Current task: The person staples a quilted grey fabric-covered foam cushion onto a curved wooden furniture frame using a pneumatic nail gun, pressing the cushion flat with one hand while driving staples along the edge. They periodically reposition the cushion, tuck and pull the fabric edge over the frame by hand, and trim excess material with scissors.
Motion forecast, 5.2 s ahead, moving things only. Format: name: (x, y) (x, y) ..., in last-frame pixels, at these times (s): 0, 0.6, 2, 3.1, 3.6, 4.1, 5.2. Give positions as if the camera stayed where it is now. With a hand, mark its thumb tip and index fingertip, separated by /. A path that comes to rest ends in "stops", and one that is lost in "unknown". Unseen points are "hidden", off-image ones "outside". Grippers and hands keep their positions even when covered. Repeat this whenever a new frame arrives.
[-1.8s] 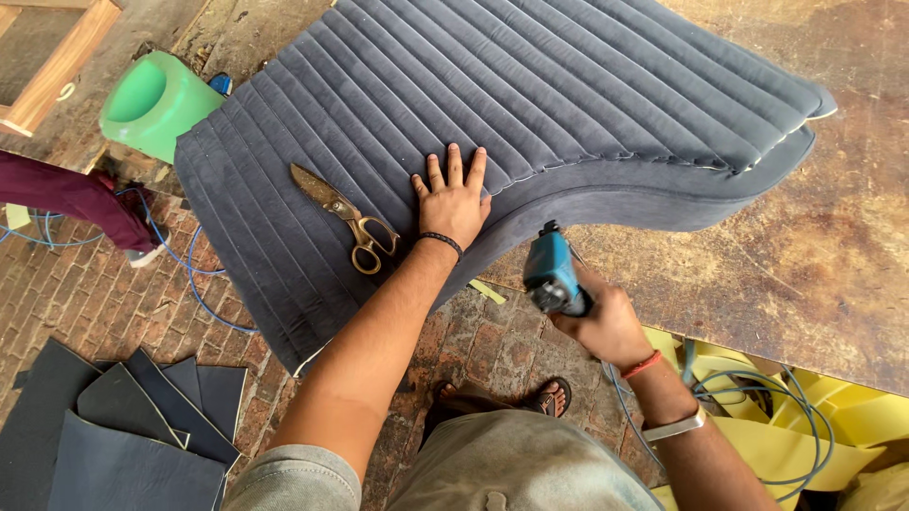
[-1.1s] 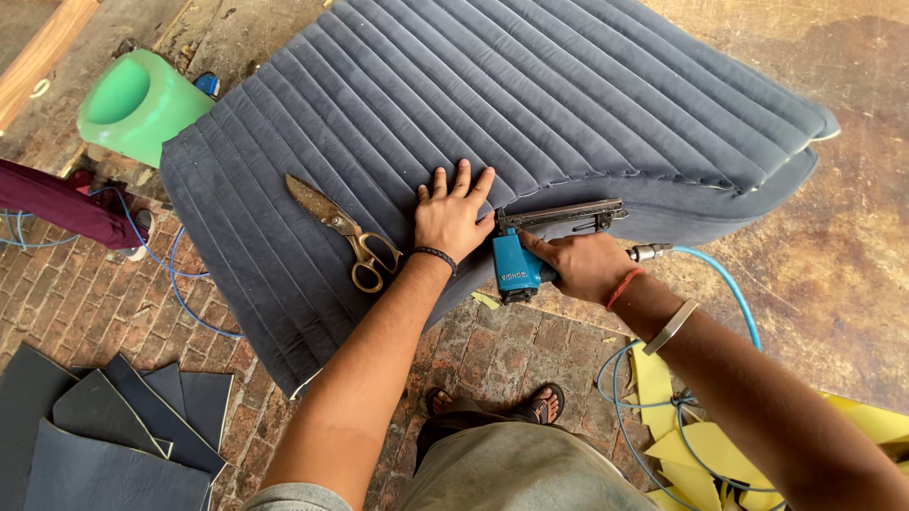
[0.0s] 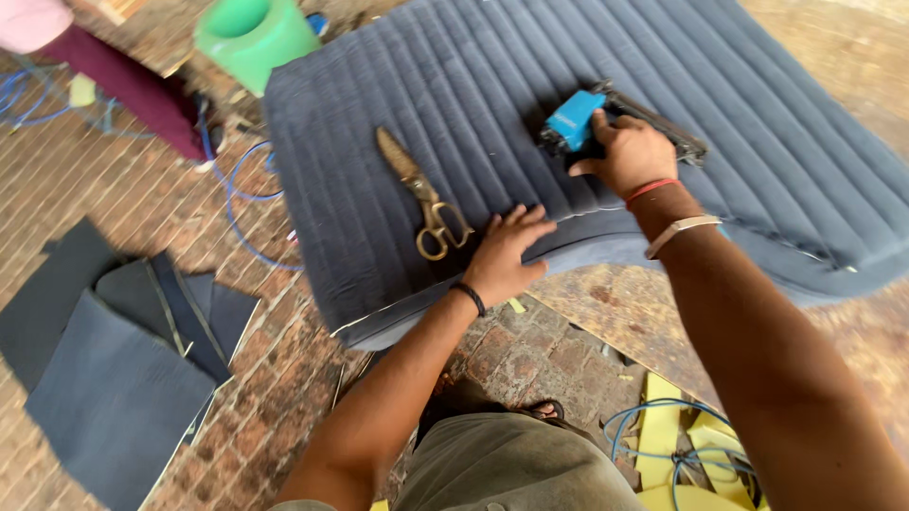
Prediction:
blue pneumatic staple gun: (604, 125) (615, 150) stops
left hand: (545, 260)/(552, 219) (442, 292)/(451, 283) (380, 331)/(383, 302) (384, 336)/(388, 312) (390, 344)/(369, 311) (366, 335)/(365, 328) (361, 321)/(355, 317)
right hand: (562, 172)/(590, 103) (522, 241)/(524, 236) (383, 329)/(385, 340) (376, 351)/(361, 333) (382, 347)/(387, 347) (369, 349)/(371, 341) (346, 337)/(362, 332)

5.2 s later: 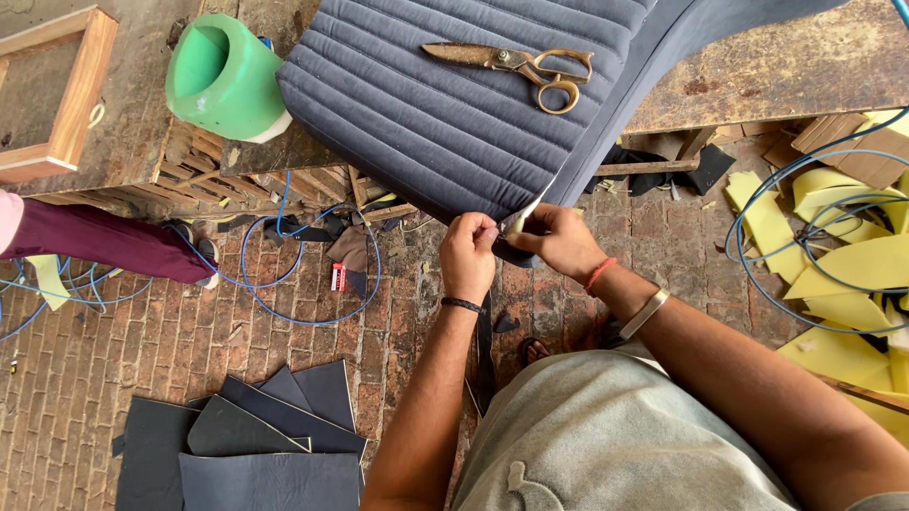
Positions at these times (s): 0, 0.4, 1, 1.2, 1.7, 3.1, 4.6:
blue pneumatic staple gun: hidden hidden hidden hidden outside (694, 151) (563, 200)
left hand: (494, 228)/(488, 227) (492, 224)/(490, 223) (492, 247)/(495, 232) (501, 238)/(491, 182) (514, 233)/(503, 177) (506, 210)/(492, 197) (510, 232)/(517, 205)
right hand: (502, 235)/(508, 227) (527, 262)/(533, 265) (608, 239)/(591, 232) (580, 239)/(579, 212) (557, 233)/(555, 192) (667, 195)/(656, 177) (520, 214)/(558, 214)

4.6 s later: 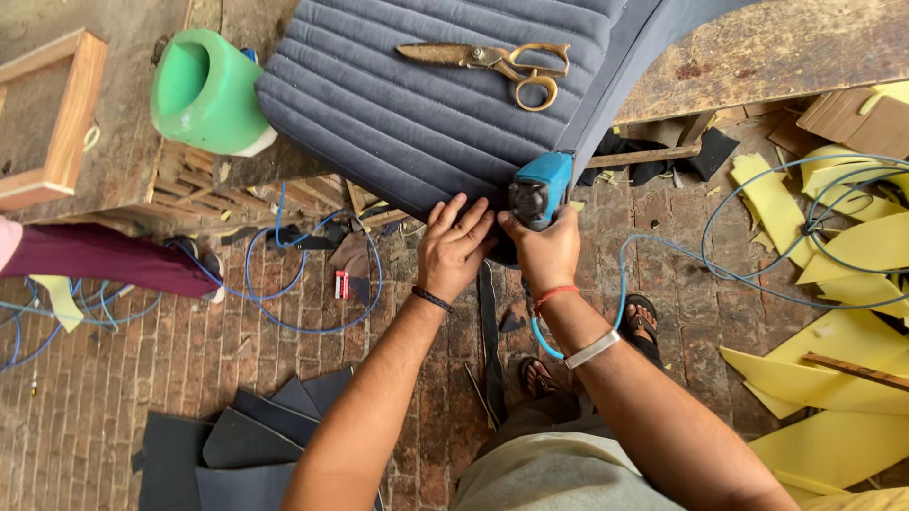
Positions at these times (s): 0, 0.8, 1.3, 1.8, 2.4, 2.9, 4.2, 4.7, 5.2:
blue pneumatic staple gun: (540, 199) (579, 269) (546, 275) (552, 285) (551, 282) (632, 220) (635, 117) (615, 150) (606, 160)
brass-handled scissors: (487, 58) (487, 58) (487, 58) (487, 58) (487, 58) (482, 56) (482, 25) (485, 16) (485, 16)
left hand: (493, 233)/(497, 205) (502, 228)/(480, 166) (492, 241)/(475, 174) (481, 238)/(470, 174) (489, 229)/(468, 177) (547, 99)/(503, 62) (546, 127)/(530, 40) (517, 165)/(492, 98) (517, 164)/(495, 89)
right hand: (502, 214)/(541, 212) (557, 264)/(557, 272) (531, 268)/(521, 274) (531, 272)/(522, 282) (526, 271)/(522, 287) (595, 230)/(594, 255) (600, 141)/(586, 144) (587, 168)/(571, 168) (577, 178)/(562, 181)

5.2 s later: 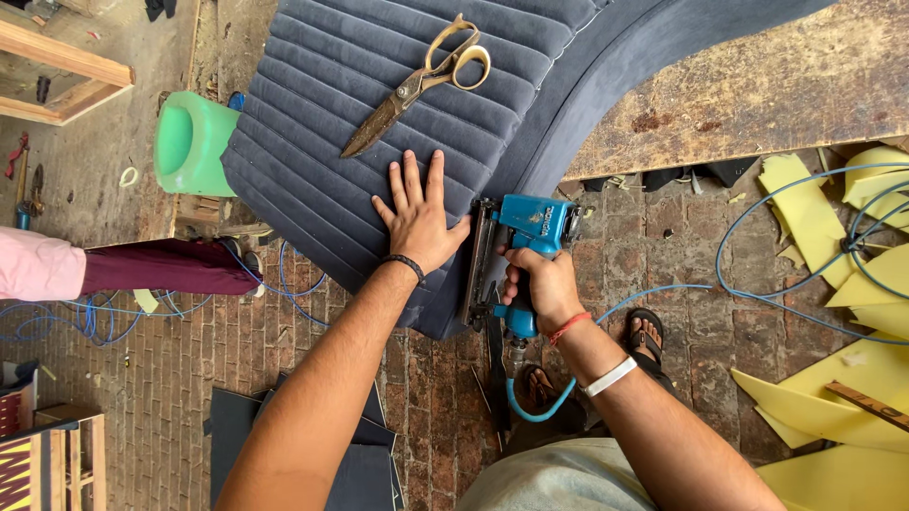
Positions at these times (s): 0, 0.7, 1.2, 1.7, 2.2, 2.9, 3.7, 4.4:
blue pneumatic staple gun: (521, 253) (507, 272) (502, 285) (493, 310) (483, 325) (498, 326) (527, 258) (518, 266)
left hand: (465, 223)/(435, 152) (454, 246)/(422, 179) (444, 274)/(422, 193) (441, 274)/(420, 203) (420, 273)/(420, 204) (440, 246)/(420, 196) (464, 213)/(432, 167) (456, 233)/(433, 173)
right hand: (511, 253)/(500, 252) (499, 272)/(489, 270) (492, 287)/(481, 290) (480, 309)/(470, 311) (470, 323)/(463, 326) (487, 323)/(476, 322) (519, 259)/(505, 256) (512, 266)/(494, 262)

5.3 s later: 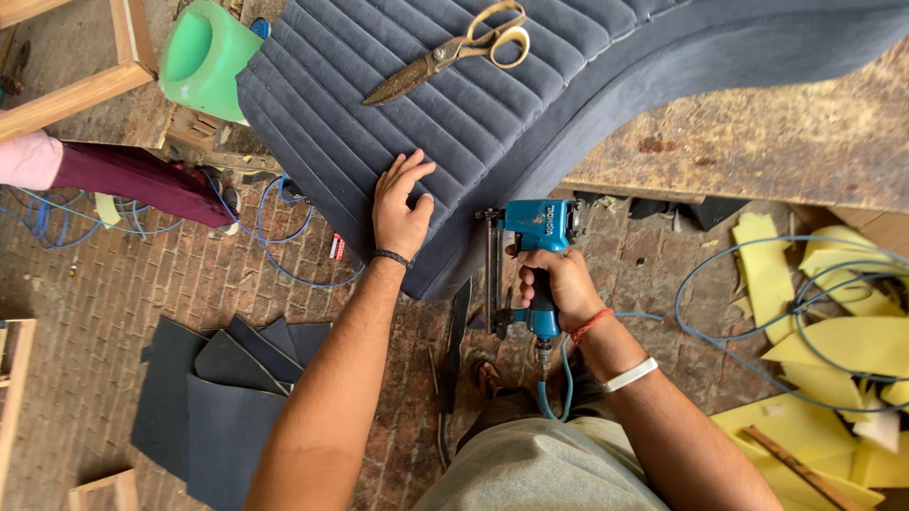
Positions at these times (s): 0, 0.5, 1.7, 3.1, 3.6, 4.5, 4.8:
blue pneumatic staple gun: (534, 253) (484, 35) outside stops
left hand: (425, 192)/(433, 162) (427, 179)/(435, 152) (431, 180)/(437, 153) (427, 169)/(433, 153) (406, 156)/(421, 140) (457, 178)/(431, 133) (475, 183)/(444, 131)
right hand: (526, 256)/(510, 252) (499, 62)/(453, 17) (502, 147)/(512, 145) (425, 231)/(434, 227) (457, 273)/(459, 271) (535, 233)/(534, 238) (548, 220)/(554, 220)

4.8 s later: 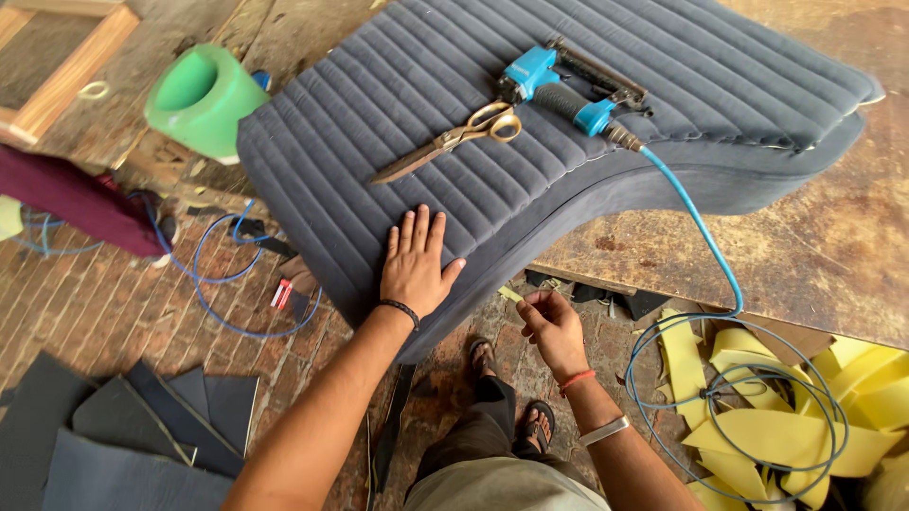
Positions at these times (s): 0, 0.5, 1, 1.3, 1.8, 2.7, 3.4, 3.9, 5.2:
blue pneumatic staple gun: (568, 89) (568, 89) (568, 89) (577, 94) (713, 118) (901, 224) outside stops
grey quilted upholstered furniture panel: (504, 121) (504, 121) (504, 121) (504, 121) (504, 121) (504, 121) (493, 119) (516, 129) (530, 201)
left hand: (460, 260)/(439, 211) (521, 253)/(511, 192) (518, 261)/(522, 207) (533, 273)/(545, 203) (575, 240)/(586, 165) (700, 188)/(719, 114) (613, 186)/(590, 123) (573, 207)/(564, 164) (693, 309)/(682, 229)
right hand: (521, 301)/(525, 301) (554, 261)/(556, 256) (564, 183)/(572, 154) (564, 155)/(574, 111) (681, 185)/(697, 150) (840, 262)/(870, 243) (737, 88)/(767, 98) (715, 254)/(756, 232) (783, 240)/(793, 218)

